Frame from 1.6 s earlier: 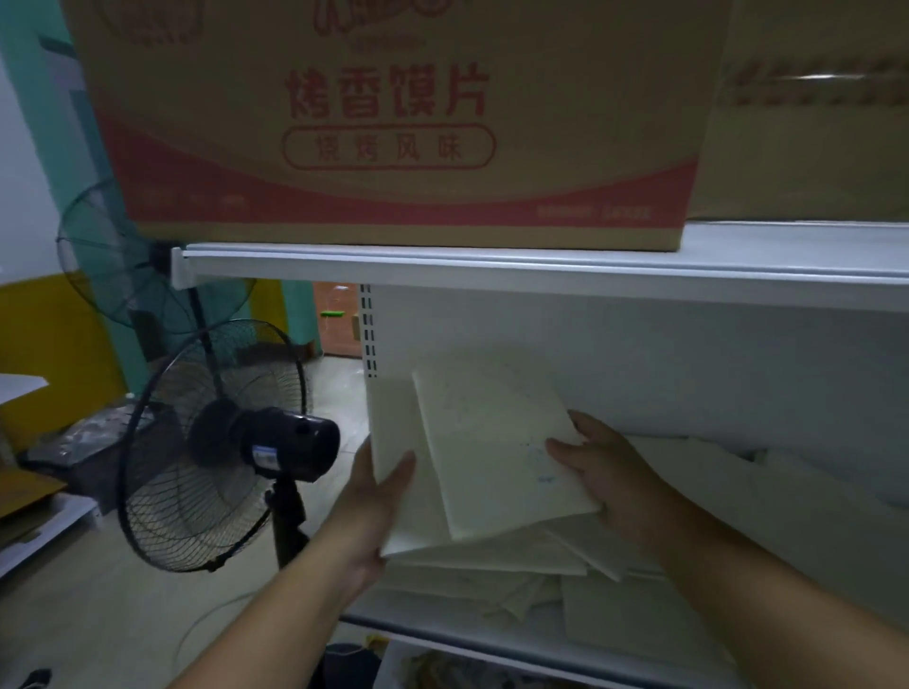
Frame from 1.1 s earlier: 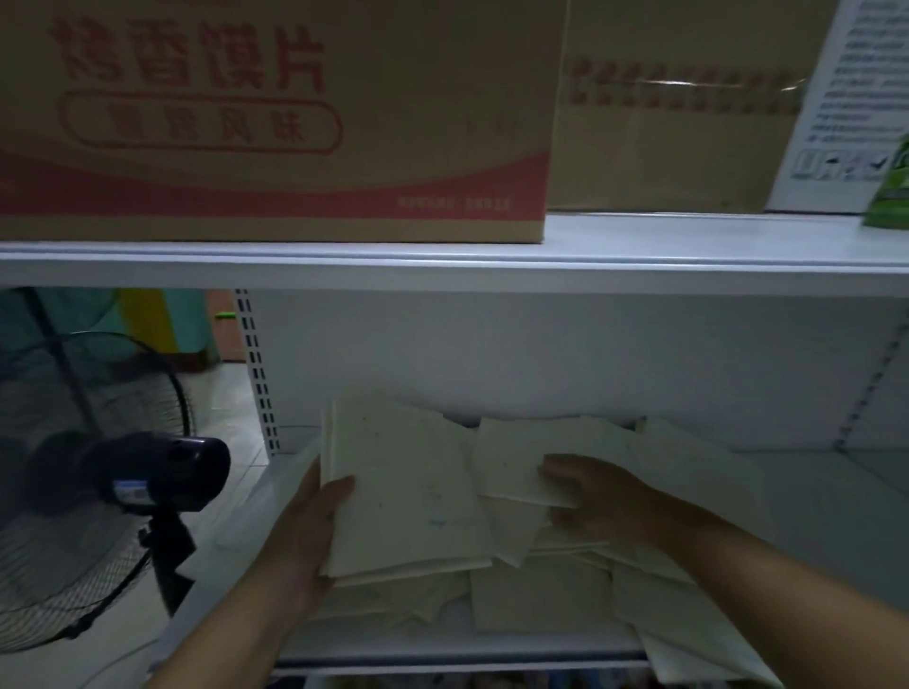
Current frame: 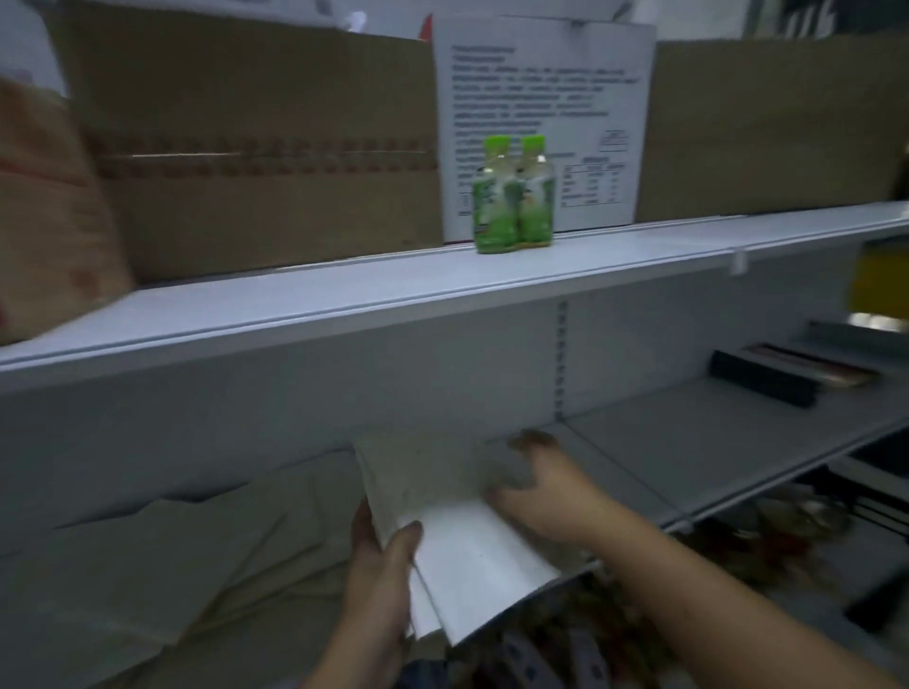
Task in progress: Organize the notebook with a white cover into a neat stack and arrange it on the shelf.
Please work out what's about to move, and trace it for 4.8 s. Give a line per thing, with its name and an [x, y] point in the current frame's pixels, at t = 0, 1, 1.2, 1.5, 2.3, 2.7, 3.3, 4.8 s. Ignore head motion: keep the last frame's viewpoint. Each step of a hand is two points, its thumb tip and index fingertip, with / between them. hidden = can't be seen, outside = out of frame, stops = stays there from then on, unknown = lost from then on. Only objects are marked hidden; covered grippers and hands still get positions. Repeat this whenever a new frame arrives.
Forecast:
stack of white notebooks: [457, 533] [737, 463] [749, 439] [740, 405] [719, 404] [720, 405] [722, 403] hidden
left hand: [424, 519]/[386, 479] [696, 452]/[685, 449] [722, 435]/[701, 437] [780, 429]/[710, 388] [755, 434]/[695, 391] [757, 433]/[695, 392] [691, 408]/[657, 388] [311, 489]/[318, 500]
right hand: [482, 485]/[497, 443] [800, 467]/[777, 456] [801, 436]/[779, 424] [780, 399]/[769, 399] [747, 395]/[727, 387] [747, 395]/[727, 389] [735, 384]/[732, 394] [455, 392]/[455, 389]

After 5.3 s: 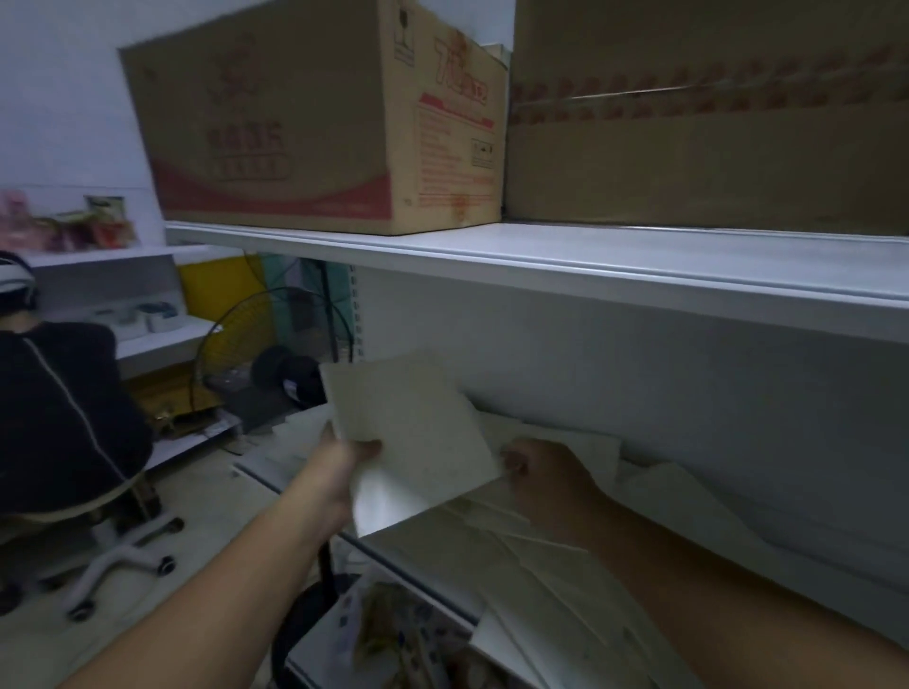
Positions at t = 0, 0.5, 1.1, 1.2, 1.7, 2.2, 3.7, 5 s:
stack of white notebooks: [409, 440] [322, 487] [375, 479] [373, 486] [369, 503] [416, 457] outside outside
left hand: [392, 440]/[380, 408] [291, 492]/[283, 456] [342, 485]/[337, 455] [335, 488]/[336, 461] [328, 500]/[339, 490] [355, 444]/[357, 430] outside outside
right hand: [510, 468]/[501, 459] [477, 454]/[503, 441] [430, 458]/[429, 463] [473, 456]/[483, 453] [512, 477]/[547, 454] [515, 443]/[506, 423] outside outside

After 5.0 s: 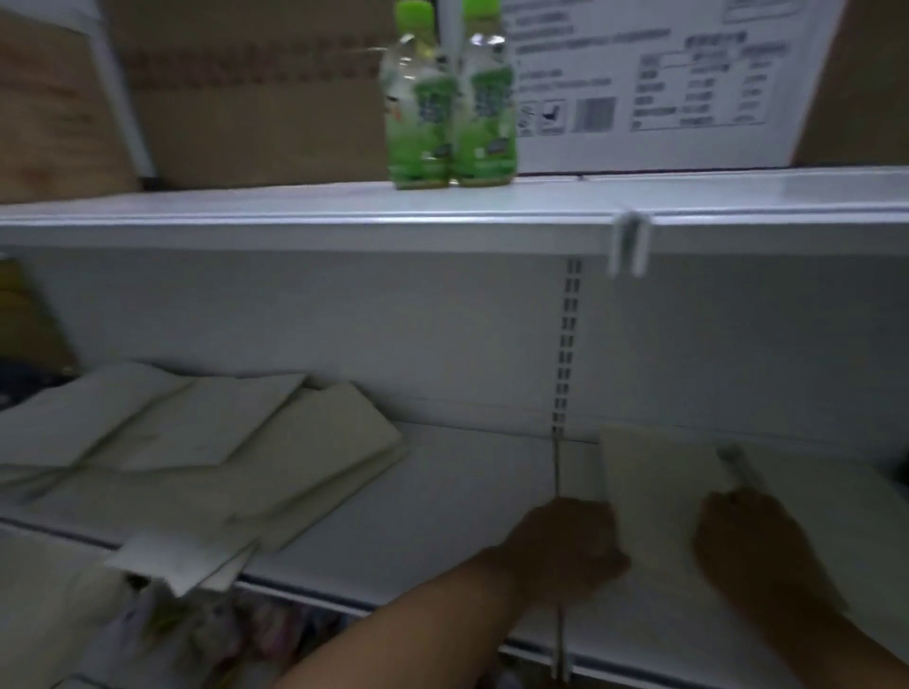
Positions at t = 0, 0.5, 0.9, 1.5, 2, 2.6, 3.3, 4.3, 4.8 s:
stack of white notebooks: hidden [178, 418] [151, 414] outside outside outside outside [172, 422] [323, 535]
left hand: [629, 559]/[605, 511] [254, 437]/[268, 417] [131, 449]/[158, 438] outside outside outside outside [135, 401]/[162, 405] [304, 498]/[326, 524]
right hand: [713, 538]/[718, 563] [399, 436]/[401, 451] [221, 434]/[221, 439] [106, 395]/[125, 392] [96, 416]/[143, 387] [30, 377]/[30, 380] [118, 401]/[190, 369] [253, 455]/[276, 435] [377, 585]/[389, 574]

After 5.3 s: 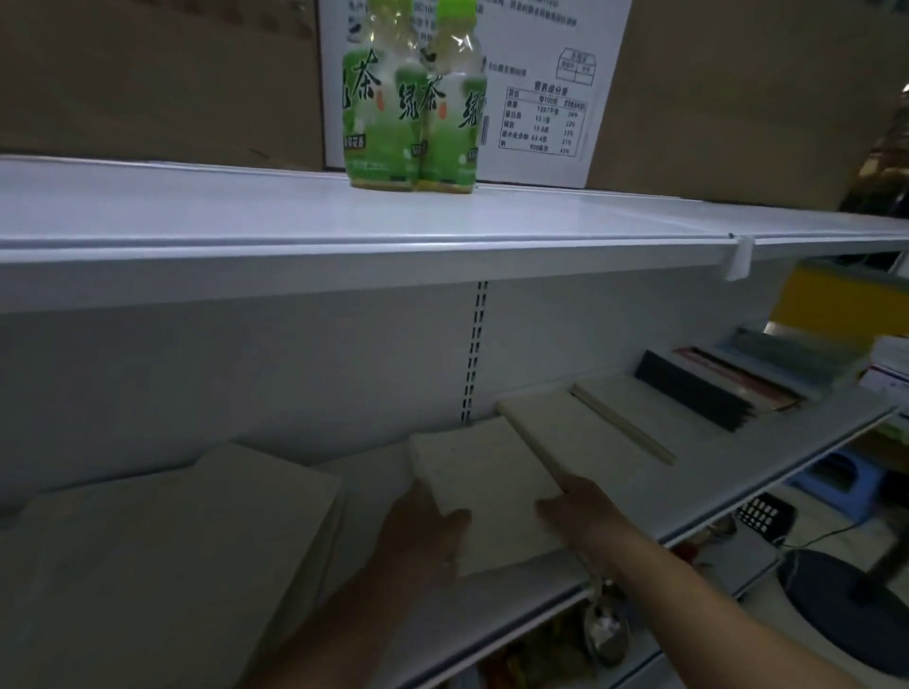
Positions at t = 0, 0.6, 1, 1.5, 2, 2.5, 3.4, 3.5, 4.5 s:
stack of white notebooks: [486, 493] [468, 476] stops
stack of white notebooks: hidden hidden hidden [205, 574] [216, 568] outside outside outside [365, 532]
left hand: [474, 510]/[435, 488] [473, 544]/[441, 491] [472, 550]/[445, 497] [380, 542]/[366, 497] [176, 595]/[114, 532] outside outside outside [308, 561]/[305, 529]
right hand: [536, 503]/[532, 492] [508, 482]/[515, 445] [513, 485]/[503, 464] [522, 502]/[525, 520] [298, 596]/[281, 614] [207, 582]/[314, 521] [94, 580]/[137, 541] [145, 589]/[225, 515] [412, 552]/[419, 520]

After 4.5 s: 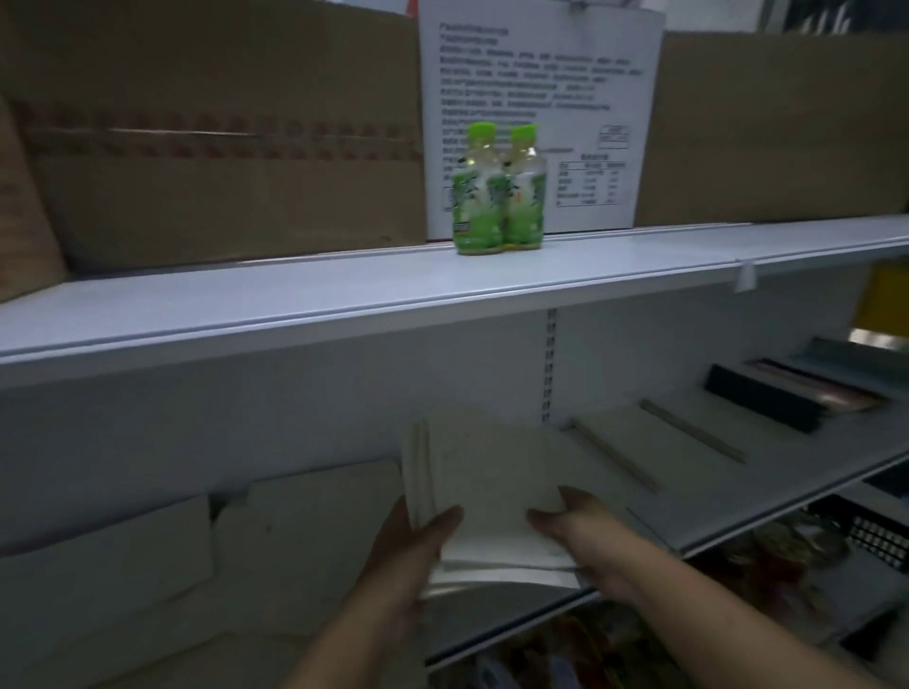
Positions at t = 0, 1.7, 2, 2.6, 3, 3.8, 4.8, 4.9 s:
stack of white notebooks: [486, 500] [713, 435] [698, 440] [712, 425] [722, 413] stops
stack of white notebooks: hidden hidden hidden hidden hidden [171, 565] [83, 594] [72, 603]
left hand: [455, 508]/[449, 490] [725, 423]/[713, 418] [728, 421]/[680, 410] unknown
right hand: [523, 512]/[524, 495] [789, 409]/[761, 404] [765, 414]/[740, 406] unknown

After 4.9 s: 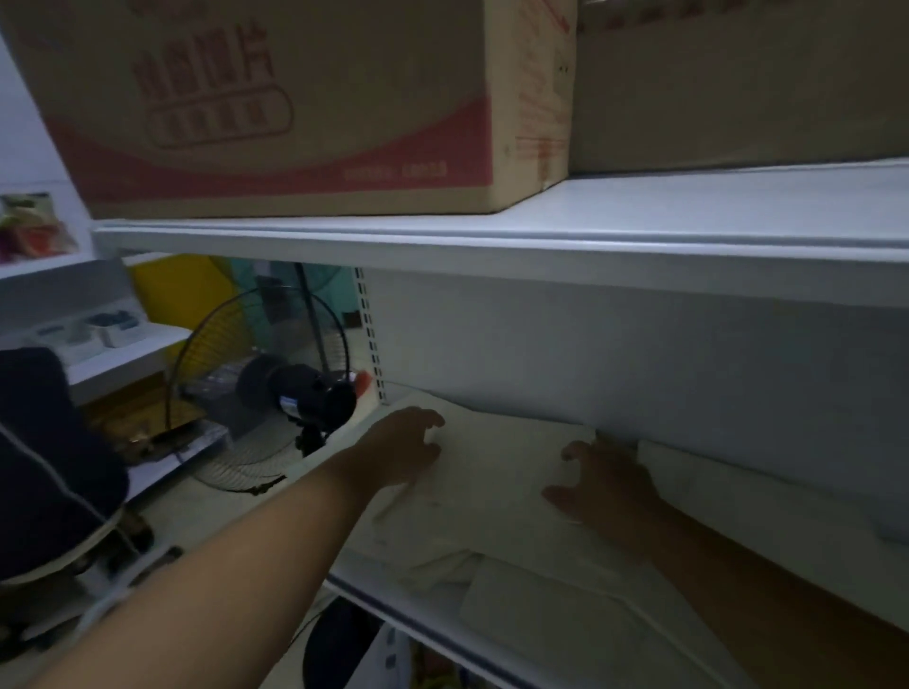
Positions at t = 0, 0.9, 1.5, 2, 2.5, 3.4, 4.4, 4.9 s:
stack of white notebooks: [490, 469] [353, 369] [292, 392] [434, 429] [507, 466] hidden outside outside
left hand: [436, 439]/[443, 415] [322, 384]/[342, 359] [274, 407]/[278, 380] [394, 439]/[417, 400] [489, 466]/[488, 429] outside outside outside
right hand: [540, 483]/[563, 446] [448, 442]/[467, 426] [444, 422]/[465, 395] [517, 424]/[532, 431] [673, 512]/[672, 562] unknown

